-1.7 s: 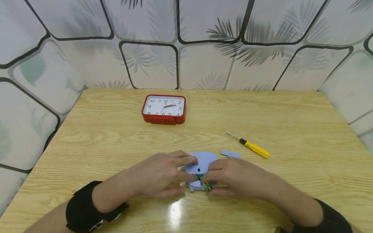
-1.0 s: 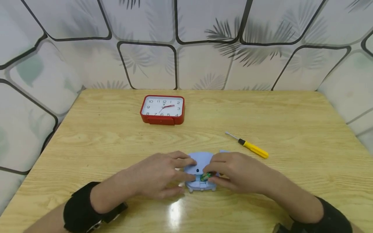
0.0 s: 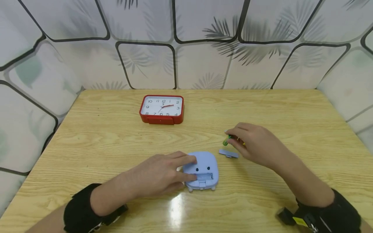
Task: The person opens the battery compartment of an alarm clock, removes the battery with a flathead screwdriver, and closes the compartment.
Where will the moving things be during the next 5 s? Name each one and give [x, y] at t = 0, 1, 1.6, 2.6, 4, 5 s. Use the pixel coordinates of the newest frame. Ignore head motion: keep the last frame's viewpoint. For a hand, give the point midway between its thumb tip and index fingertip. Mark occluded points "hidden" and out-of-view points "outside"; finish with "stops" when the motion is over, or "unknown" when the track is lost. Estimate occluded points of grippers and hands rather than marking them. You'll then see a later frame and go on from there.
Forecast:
light blue battery cover: [229, 153] [229, 153] [229, 153] [229, 153] [225, 160] [204, 172]
right hand: [226, 140] [231, 142] [230, 142] [229, 145] [232, 163] [210, 178]

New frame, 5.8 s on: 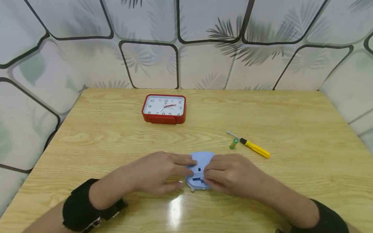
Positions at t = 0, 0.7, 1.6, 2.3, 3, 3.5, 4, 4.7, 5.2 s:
light blue alarm clock: [203, 170] [203, 170] [203, 170] [203, 170] [203, 170] [203, 170] [203, 173] [198, 161] [194, 163]
right hand: [204, 178] [205, 180] [206, 182] [207, 179] [211, 180] [207, 175] [210, 183] [208, 172] [207, 175]

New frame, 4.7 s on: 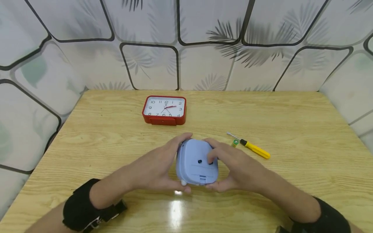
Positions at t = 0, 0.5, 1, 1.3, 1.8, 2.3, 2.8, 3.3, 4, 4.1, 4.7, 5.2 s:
light blue alarm clock: [198, 162] [194, 164] [194, 164] [196, 166] [194, 168] [191, 162] [174, 142] [139, 110] [120, 120] [118, 120] [120, 119] [119, 111]
left hand: [192, 161] [193, 163] [192, 163] [195, 165] [196, 167] [189, 159] [174, 141] [139, 110] [121, 119] [120, 120] [120, 118] [120, 112]
right hand: [208, 173] [207, 177] [202, 169] [203, 167] [207, 166] [208, 163] [218, 150] [231, 143] [233, 146] stops

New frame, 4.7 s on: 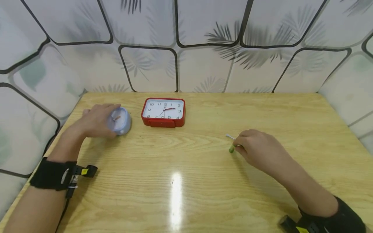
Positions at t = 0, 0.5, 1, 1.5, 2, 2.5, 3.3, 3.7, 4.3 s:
light blue alarm clock: [118, 121] [118, 113] stops
red alarm clock: [164, 113] [164, 113] [164, 113] [164, 113] [162, 126] [165, 142] [175, 171] stops
left hand: [119, 120] [119, 114] [148, 124] [156, 135] [160, 142] [159, 156] [170, 181] [177, 171] [176, 169]

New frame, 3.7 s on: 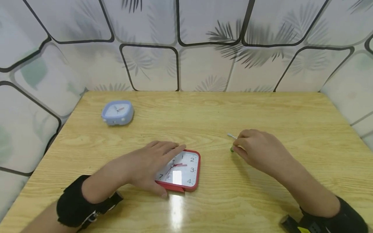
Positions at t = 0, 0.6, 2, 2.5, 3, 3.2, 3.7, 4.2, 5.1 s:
red alarm clock: [177, 170] [176, 170] [187, 161] [190, 165] [189, 166] [189, 165] [186, 160] [186, 161] [195, 169]
left hand: [178, 170] [177, 168] [183, 156] [186, 161] [191, 162] [191, 164] [188, 162] [185, 155] [185, 167]
right hand: [234, 149] [234, 146] [221, 149] [217, 157] [215, 161] [212, 165] [208, 166] [209, 169] [208, 172]

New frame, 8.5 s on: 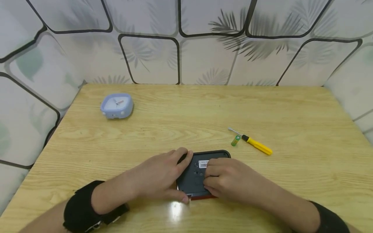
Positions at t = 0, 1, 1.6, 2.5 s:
black battery cover: [202, 180] [202, 178] [222, 152] [229, 153]
left hand: [192, 176] [192, 176] [190, 174] [185, 173]
right hand: [206, 188] [207, 180] [227, 155] [236, 157]

